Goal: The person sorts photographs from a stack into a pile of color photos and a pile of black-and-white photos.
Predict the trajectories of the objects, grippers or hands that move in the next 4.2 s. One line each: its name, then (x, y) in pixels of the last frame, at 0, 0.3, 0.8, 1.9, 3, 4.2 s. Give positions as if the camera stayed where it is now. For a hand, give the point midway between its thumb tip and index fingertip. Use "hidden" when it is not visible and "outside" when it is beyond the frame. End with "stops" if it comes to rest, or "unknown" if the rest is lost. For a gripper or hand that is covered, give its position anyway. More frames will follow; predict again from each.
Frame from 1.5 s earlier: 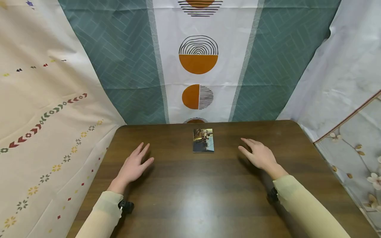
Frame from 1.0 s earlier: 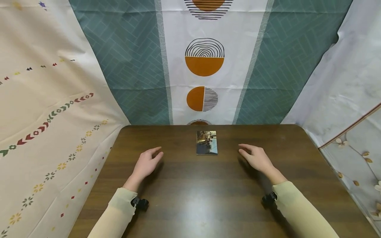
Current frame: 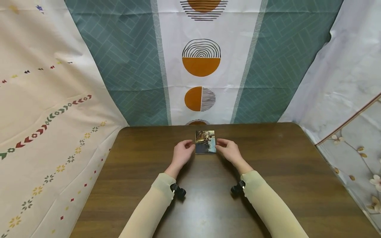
color photo of an outdoor scene: (205, 142) (205, 142) (205, 142) (205, 142) (177, 158) (176, 161)
left hand: (191, 143) (195, 143) (196, 145) (195, 144) (166, 164) (164, 167)
right hand: (215, 143) (213, 144) (212, 145) (212, 144) (183, 161) (182, 164)

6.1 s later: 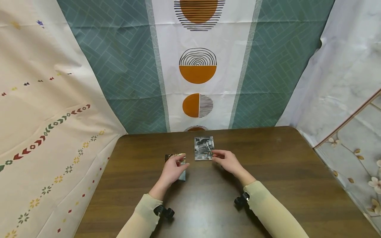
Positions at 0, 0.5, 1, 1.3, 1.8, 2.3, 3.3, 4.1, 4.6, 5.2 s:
black-and-white street scene photo: (204, 148) (204, 148) (204, 148) (204, 148) (204, 148) (204, 148) (206, 149) (219, 153) (231, 157) (243, 161)
left hand: (186, 160) (195, 155) (195, 153) (195, 153) (195, 153) (195, 153) (196, 153) (209, 158) (221, 162) (234, 167)
right hand: (211, 155) (215, 153) (213, 149) (212, 150) (211, 151) (211, 151) (214, 151) (228, 156) (239, 162) (252, 166)

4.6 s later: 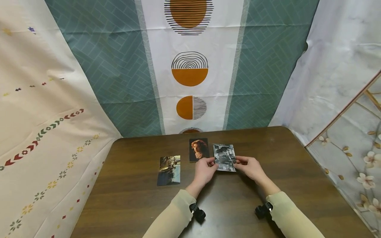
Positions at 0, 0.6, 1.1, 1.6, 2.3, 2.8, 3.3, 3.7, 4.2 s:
black-and-white street scene photo: (225, 157) (237, 161) (240, 162) (243, 164) stops
left hand: (215, 163) (228, 167) (231, 167) (234, 168) (235, 171) (235, 170) (224, 165) (204, 160) (188, 157)
right hand: (233, 162) (245, 166) (249, 167) (252, 167) (253, 170) (253, 170) (251, 162) (235, 157) (213, 154)

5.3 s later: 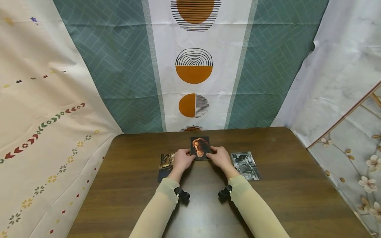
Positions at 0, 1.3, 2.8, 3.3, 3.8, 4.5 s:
color portrait photo of a red-haired woman: (200, 148) (198, 148) (173, 161) (169, 166) stops
left hand: (191, 152) (188, 152) (161, 165) (159, 171) (158, 173) (159, 174)
right hand: (207, 150) (205, 151) (178, 165) (175, 168) (175, 170) (176, 172)

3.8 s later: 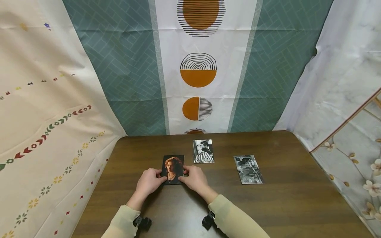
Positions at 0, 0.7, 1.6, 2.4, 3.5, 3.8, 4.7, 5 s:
left hand: (162, 175) (162, 176) (161, 175) (174, 168) (193, 161) (194, 160) (193, 155) (193, 155)
right hand: (179, 172) (180, 174) (180, 173) (191, 165) (210, 161) (212, 157) (211, 153) (211, 153)

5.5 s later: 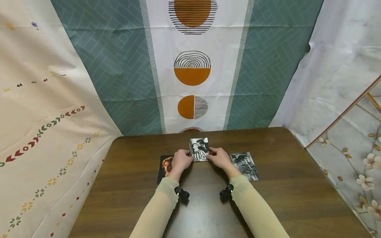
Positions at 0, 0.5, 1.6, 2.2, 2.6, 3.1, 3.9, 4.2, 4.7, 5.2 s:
black-and-white photo of a couple: (199, 149) (199, 150) (201, 149) (204, 153) (208, 157) (219, 159) (241, 163) (243, 166) stops
left hand: (190, 154) (190, 155) (191, 154) (194, 160) (198, 165) (209, 167) (231, 172) (234, 176) stops
right hand: (207, 152) (207, 151) (208, 151) (211, 156) (216, 160) (227, 162) (249, 165) (252, 167) stops

